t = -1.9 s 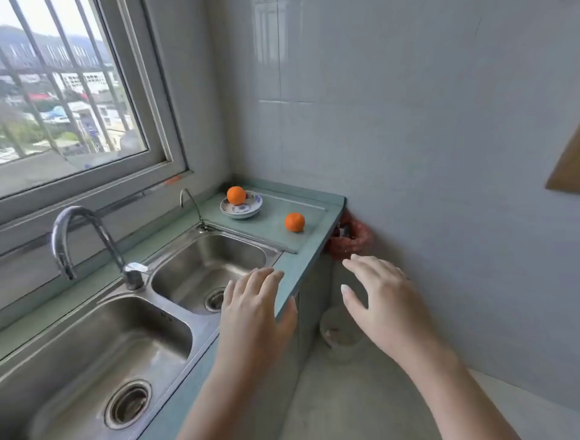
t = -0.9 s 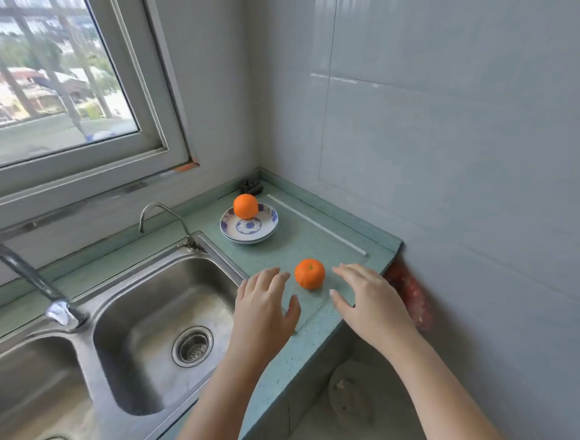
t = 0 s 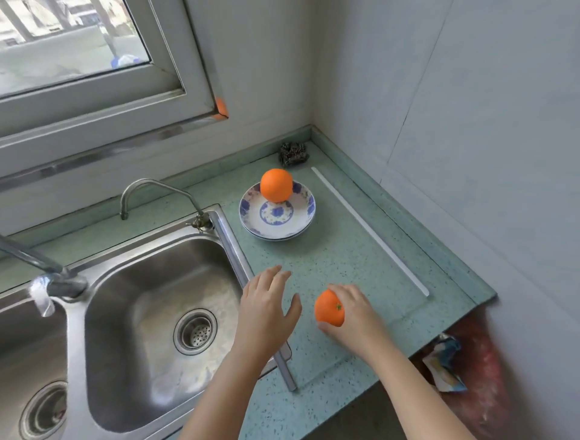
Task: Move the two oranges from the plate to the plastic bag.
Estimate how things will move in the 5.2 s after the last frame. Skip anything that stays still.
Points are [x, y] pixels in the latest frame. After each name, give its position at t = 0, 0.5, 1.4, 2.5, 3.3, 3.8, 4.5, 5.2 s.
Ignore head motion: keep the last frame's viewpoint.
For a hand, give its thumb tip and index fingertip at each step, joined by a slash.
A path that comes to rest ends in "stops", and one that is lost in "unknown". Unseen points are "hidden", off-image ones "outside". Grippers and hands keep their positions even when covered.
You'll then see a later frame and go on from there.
small orange with green stem: [331, 308] [329, 251] [327, 203] [368, 280] outside hidden hidden hidden
smooth round orange: [276, 185] [276, 185] [283, 186] [281, 287] outside hidden hidden hidden
left hand: [296, 295]/[288, 280] [286, 229]/[280, 217] [293, 190]/[274, 164] [304, 299]/[264, 258] outside unknown
right hand: [315, 317]/[328, 278] [314, 256]/[328, 227] [311, 205]/[328, 180] [345, 293]/[363, 235] outside unknown

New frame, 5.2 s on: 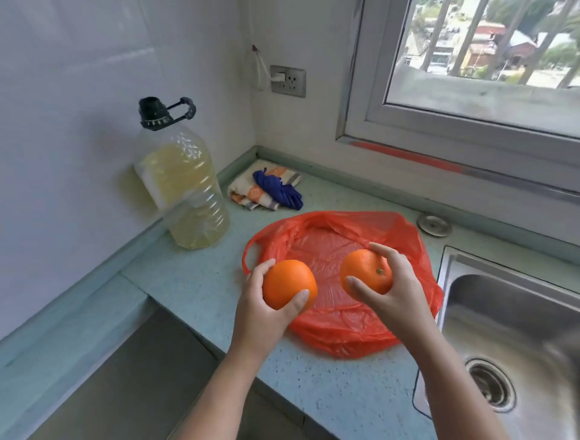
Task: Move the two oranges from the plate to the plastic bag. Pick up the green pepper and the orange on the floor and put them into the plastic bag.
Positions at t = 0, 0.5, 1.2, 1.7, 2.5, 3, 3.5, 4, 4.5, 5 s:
small orange with green stem: [365, 273] [340, 239] [355, 247] [350, 245] [350, 245] [350, 247] [350, 247] [350, 247] hidden hidden
smooth round orange: [289, 285] [294, 234] [327, 234] [330, 239] [322, 231] [316, 225] [316, 225] [316, 225] hidden hidden
left hand: [308, 293]/[277, 254] [302, 235]/[289, 208] [329, 241]/[335, 212] [326, 252]/[334, 223] [329, 235]/[330, 214] [325, 238]/[327, 223] [362, 296]/[371, 276] outside unknown
right hand: [345, 279]/[364, 243] [321, 234]/[345, 214] [340, 239]/[366, 228] [334, 239]/[360, 229] [337, 238]/[362, 231] [340, 244]/[358, 237] [375, 313]/[404, 307] outside unknown

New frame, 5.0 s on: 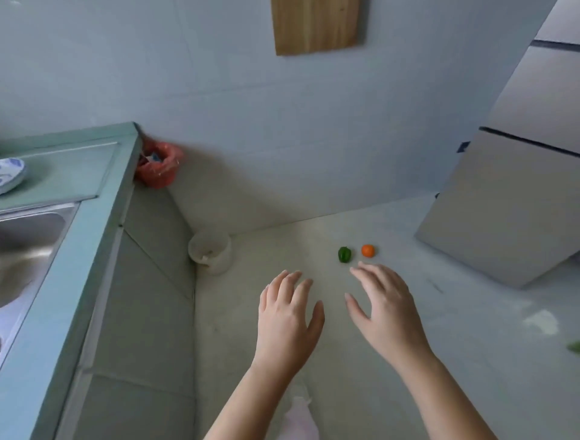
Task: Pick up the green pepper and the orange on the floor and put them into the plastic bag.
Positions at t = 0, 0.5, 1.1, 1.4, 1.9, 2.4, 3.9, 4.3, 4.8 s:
large orange with green stem: [368, 250] [368, 250] [368, 250] [368, 250] [368, 250] [368, 250] [368, 245] [363, 220] [363, 175]
green bell pepper: [344, 254] [344, 254] [344, 254] [344, 254] [344, 254] [344, 254] [346, 244] [344, 221] [342, 181]
left hand: [316, 301]/[307, 284] [338, 187]/[332, 182] [368, 161]/[360, 164] [360, 198]/[356, 194] [350, 236]/[346, 232] [349, 247]/[344, 242] [351, 242]/[344, 237] [350, 218]/[341, 213] [347, 177]/[336, 174]
right hand: [349, 290]/[354, 272] [366, 182]/[368, 179] [399, 162]/[399, 163] [389, 195]/[389, 191] [372, 239]/[374, 234] [366, 248]/[368, 242] [364, 245]/[369, 239] [360, 219]/[366, 212] [359, 173]/[366, 166]

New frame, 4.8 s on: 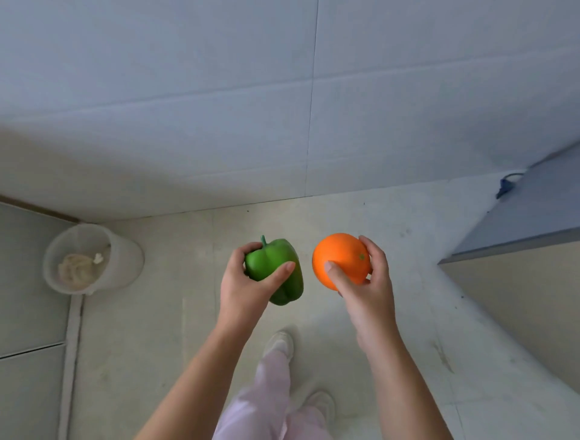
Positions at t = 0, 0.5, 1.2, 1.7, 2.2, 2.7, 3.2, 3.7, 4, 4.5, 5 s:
large orange with green stem: [341, 261] [327, 144] hidden hidden hidden hidden hidden hidden hidden hidden hidden
green bell pepper: [275, 270] [163, 212] hidden hidden hidden hidden hidden hidden hidden hidden hidden
left hand: [291, 264]/[264, 243] [209, 193]/[135, 154] unknown
right hand: [328, 262]/[359, 232] [293, 143]/[393, 50] unknown

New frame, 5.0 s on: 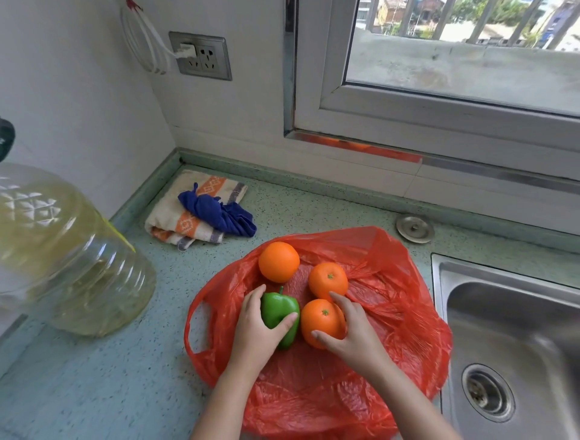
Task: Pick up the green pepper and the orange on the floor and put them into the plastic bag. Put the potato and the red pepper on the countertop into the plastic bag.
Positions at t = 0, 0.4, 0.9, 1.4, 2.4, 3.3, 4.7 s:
left hand: [295, 313]/[265, 280] [290, 319]/[263, 286] [305, 378]/[281, 348] outside unknown
right hand: [311, 331]/[328, 288] [318, 331]/[329, 288] [325, 372]/[321, 337] outside unknown

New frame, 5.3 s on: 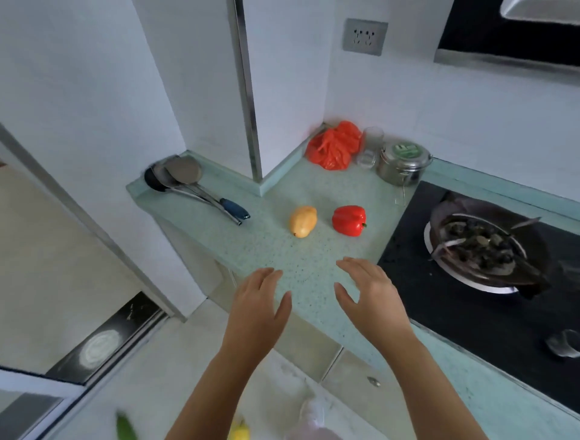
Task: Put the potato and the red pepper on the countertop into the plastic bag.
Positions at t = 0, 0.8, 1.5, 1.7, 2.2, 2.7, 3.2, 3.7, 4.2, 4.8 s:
yellow potato: [303, 221] [303, 221] [307, 219] [307, 216] [348, 204] [459, 248] outside hidden hidden hidden
red bell pepper: [349, 220] [349, 220] [347, 219] [346, 219] [395, 214] [520, 290] outside hidden hidden hidden
left hand: [286, 289]/[278, 276] [314, 220]/[307, 206] [316, 223]/[306, 203] [317, 220]/[306, 201] [360, 210]/[351, 187] [470, 266]/[476, 231] outside unknown
right hand: [338, 286]/[339, 263] [349, 213]/[355, 198] [336, 222]/[353, 201] [335, 222]/[353, 201] [379, 213]/[411, 193] [489, 278]/[563, 270] outside unknown

